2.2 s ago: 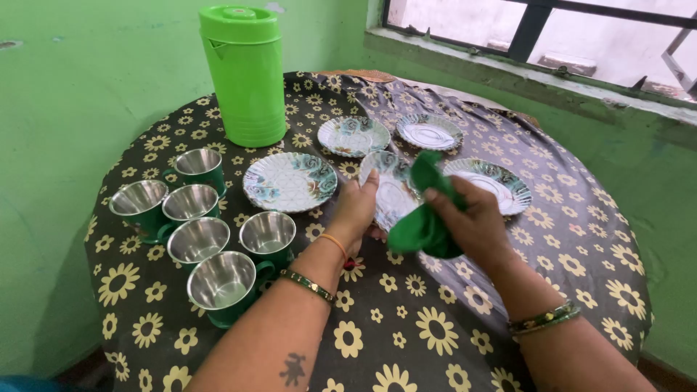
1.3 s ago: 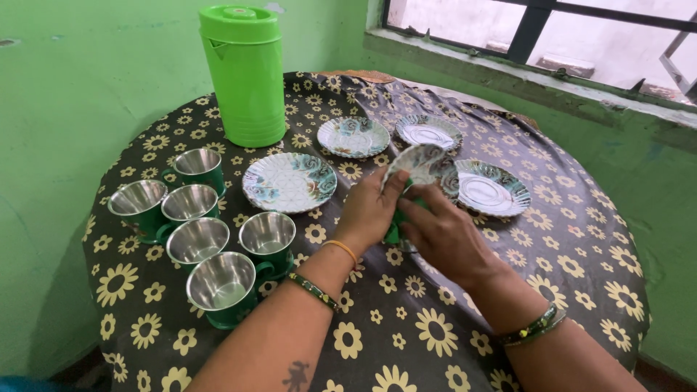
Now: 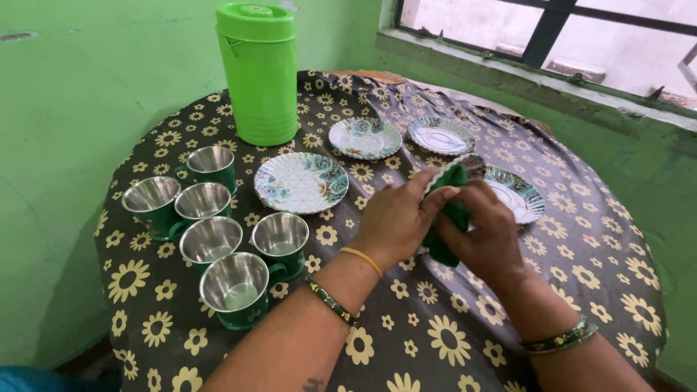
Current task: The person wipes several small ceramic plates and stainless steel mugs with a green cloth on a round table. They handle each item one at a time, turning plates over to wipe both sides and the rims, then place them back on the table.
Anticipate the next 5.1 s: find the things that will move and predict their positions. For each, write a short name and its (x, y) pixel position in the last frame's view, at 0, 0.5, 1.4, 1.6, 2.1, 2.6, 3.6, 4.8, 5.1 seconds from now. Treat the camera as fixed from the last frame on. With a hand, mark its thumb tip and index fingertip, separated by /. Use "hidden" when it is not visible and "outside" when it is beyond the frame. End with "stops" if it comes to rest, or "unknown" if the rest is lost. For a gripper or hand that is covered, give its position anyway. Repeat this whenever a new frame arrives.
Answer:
small floral plate: (450, 196) (444, 200) (447, 197) (449, 198) (449, 196) (450, 194) (441, 196) (439, 209) (436, 208)
green cloth: (449, 212) (459, 203) (439, 211) (439, 212) (438, 214) (437, 216) (441, 207) (441, 199) (446, 194)
left hand: (452, 190)/(440, 171) (440, 185)/(433, 169) (445, 183)/(435, 168) (445, 182)/(435, 169) (444, 184)/(435, 169) (443, 182)/(433, 169) (439, 177)/(429, 164) (441, 180)/(438, 175) (429, 175)/(425, 176)
right hand: (437, 213)/(447, 199) (457, 210)/(475, 205) (436, 220)/(444, 210) (437, 221)/(445, 212) (436, 223)/(445, 213) (434, 225)/(443, 214) (448, 222)/(450, 207) (441, 214)/(444, 193) (451, 209)/(458, 194)

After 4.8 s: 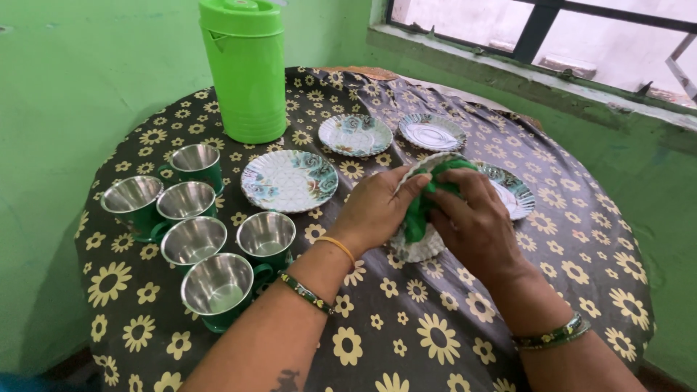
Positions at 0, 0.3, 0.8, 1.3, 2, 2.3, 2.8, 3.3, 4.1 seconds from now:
small floral plate: (427, 207) (425, 206) (423, 194) (438, 214) (429, 203) (429, 192) (428, 195) (437, 205) (434, 206)
green cloth: (429, 196) (435, 192) (399, 231) (443, 184) (438, 191) (426, 211) (433, 211) (447, 190) (448, 193)
left hand: (428, 177)/(426, 173) (416, 173)/(413, 174) (406, 166)/(402, 179) (432, 188)/(429, 178) (430, 184)/(419, 166) (427, 180)/(409, 165) (417, 182)/(410, 162) (445, 196)/(426, 170) (449, 208)/(421, 165)
right hand: (429, 212)/(433, 191) (440, 206)/(447, 191) (405, 247)/(405, 236) (443, 198)/(454, 168) (425, 211)/(442, 183) (410, 232)/(417, 202) (434, 229)/(435, 207) (433, 202)/(446, 183) (440, 206)/(453, 188)

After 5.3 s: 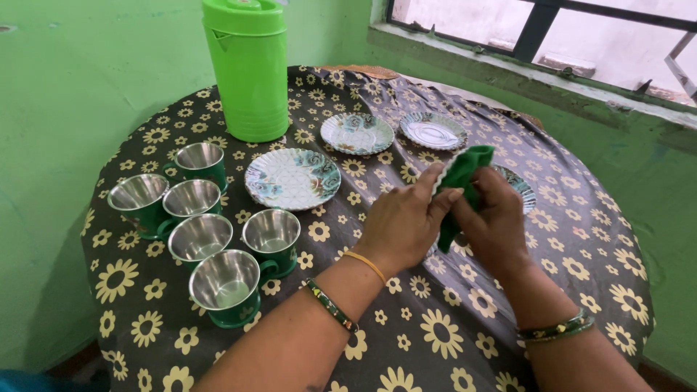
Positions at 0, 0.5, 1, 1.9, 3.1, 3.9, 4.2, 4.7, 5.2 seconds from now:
small floral plate: (457, 194) (439, 201) (433, 200) (433, 197) (433, 195) (435, 199) (443, 211) (423, 194) (440, 207)
green cloth: (461, 189) (453, 208) (444, 222) (443, 223) (442, 221) (433, 213) (468, 188) (415, 234) (462, 191)
left hand: (457, 192)/(440, 162) (441, 188)/(425, 163) (434, 181)/(414, 159) (433, 185)/(413, 161) (433, 183)/(415, 160) (433, 177)/(424, 181) (439, 186)/(434, 169) (403, 166)/(395, 176) (433, 184)/(424, 172)
right hand: (451, 192)/(462, 194) (444, 209)/(455, 205) (432, 227)/(440, 217) (433, 228)/(441, 213) (432, 227)/(439, 214) (418, 223)/(423, 211) (461, 190)/(475, 180) (404, 245)/(413, 230) (454, 196)/(472, 187)

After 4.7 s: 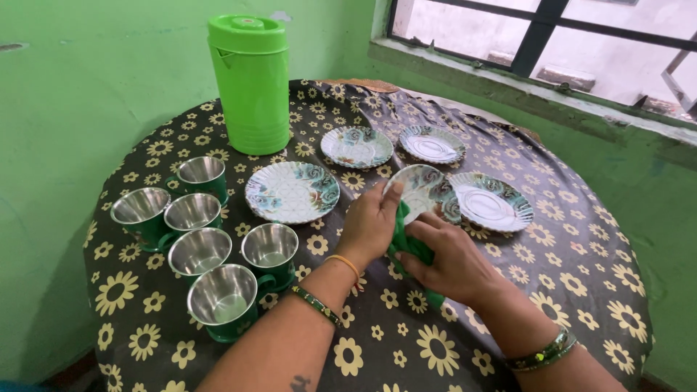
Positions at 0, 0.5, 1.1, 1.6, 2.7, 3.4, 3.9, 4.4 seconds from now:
small floral plate: (420, 210) (437, 223) (405, 203) (436, 223) (436, 223) (445, 208) (447, 224) (455, 220)
green cloth: (413, 249) (459, 207) (396, 227) (466, 194) (440, 198) (425, 203) (449, 192) (498, 197)
left hand: (401, 183)/(394, 192) (430, 200)/(421, 188) (373, 170)/(375, 177) (420, 195)/(399, 212) (426, 244)/(434, 204) (421, 239)/(427, 224) (435, 255)/(448, 234) (434, 255)/(445, 237)
right hand: (401, 261)/(411, 246) (451, 212)/(469, 203) (390, 268)/(397, 218) (453, 214)/(454, 208) (455, 200)/(452, 180) (412, 227)/(405, 194) (461, 196)/(457, 174) (504, 179)/(500, 178)

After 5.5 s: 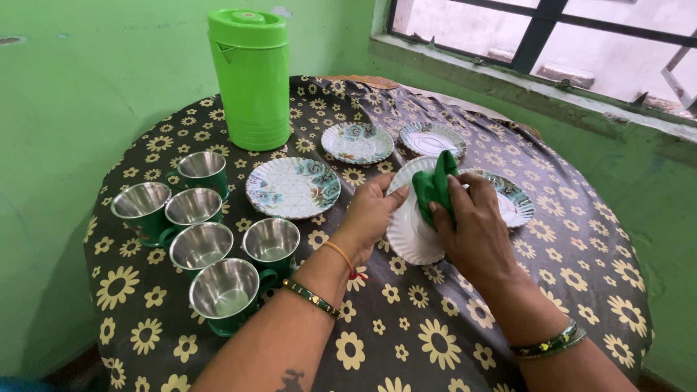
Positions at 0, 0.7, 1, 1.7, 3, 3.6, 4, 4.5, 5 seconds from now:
small floral plate: (419, 210) (417, 205) (419, 202) (422, 203) (441, 211) (443, 217) (448, 211) (442, 216) (447, 219)
green cloth: (436, 189) (415, 196) (405, 227) (447, 225) (474, 174) (438, 183) (486, 177) (429, 186) (445, 194)
left hand: (408, 184)/(420, 181) (401, 182)/(409, 173) (396, 180)/(408, 176) (402, 183)/(412, 176) (428, 219)/(440, 197) (433, 230)/(439, 213) (430, 232)/(445, 209) (434, 233)/(436, 224) (438, 238)/(453, 221)
right hand: (434, 207)/(450, 179) (417, 227)/(419, 192) (428, 240)/(411, 225) (466, 222)/(455, 211) (471, 188)/(478, 167) (453, 192)/(444, 168) (491, 179)/(487, 155) (431, 207)/(434, 173) (455, 191)/(457, 175)

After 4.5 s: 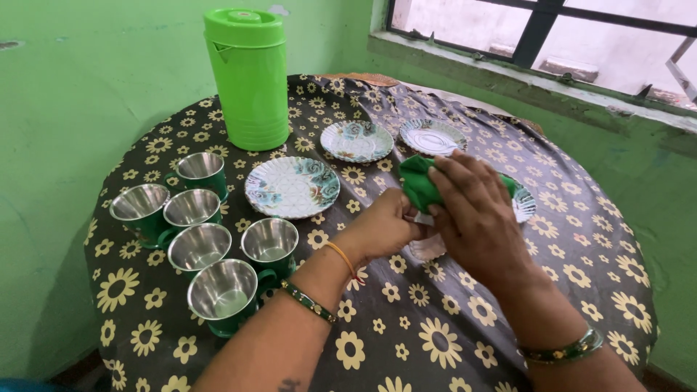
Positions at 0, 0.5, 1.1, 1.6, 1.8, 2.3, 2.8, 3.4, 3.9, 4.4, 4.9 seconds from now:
small floral plate: (441, 213) (446, 216) (453, 209) (445, 211) (446, 212) (435, 209) (438, 205) (437, 206) (421, 201) (422, 199) (428, 205)
green cloth: (427, 183) (443, 191) (495, 195) (461, 187) (468, 190) (474, 203) (474, 204) (468, 209) (452, 214) (454, 216) (463, 214)
left hand: (433, 231)/(435, 221) (437, 235)/(452, 218) (428, 229)/(443, 207) (442, 218)/(431, 169) (448, 220)/(438, 167) (436, 210)/(415, 155) (438, 204)/(446, 160) (449, 214)/(447, 163) (422, 195)/(410, 148) (423, 192)/(420, 147) (444, 222)/(448, 164)
right hand: (429, 204)/(432, 170) (453, 188)/(455, 171) (510, 168)/(491, 179) (474, 181)/(478, 175) (477, 179)/(478, 172) (481, 175)/(476, 197) (479, 181)/(474, 191) (468, 190)/(471, 202) (456, 195)/(452, 209) (457, 196)/(446, 210) (460, 196)/(459, 206)

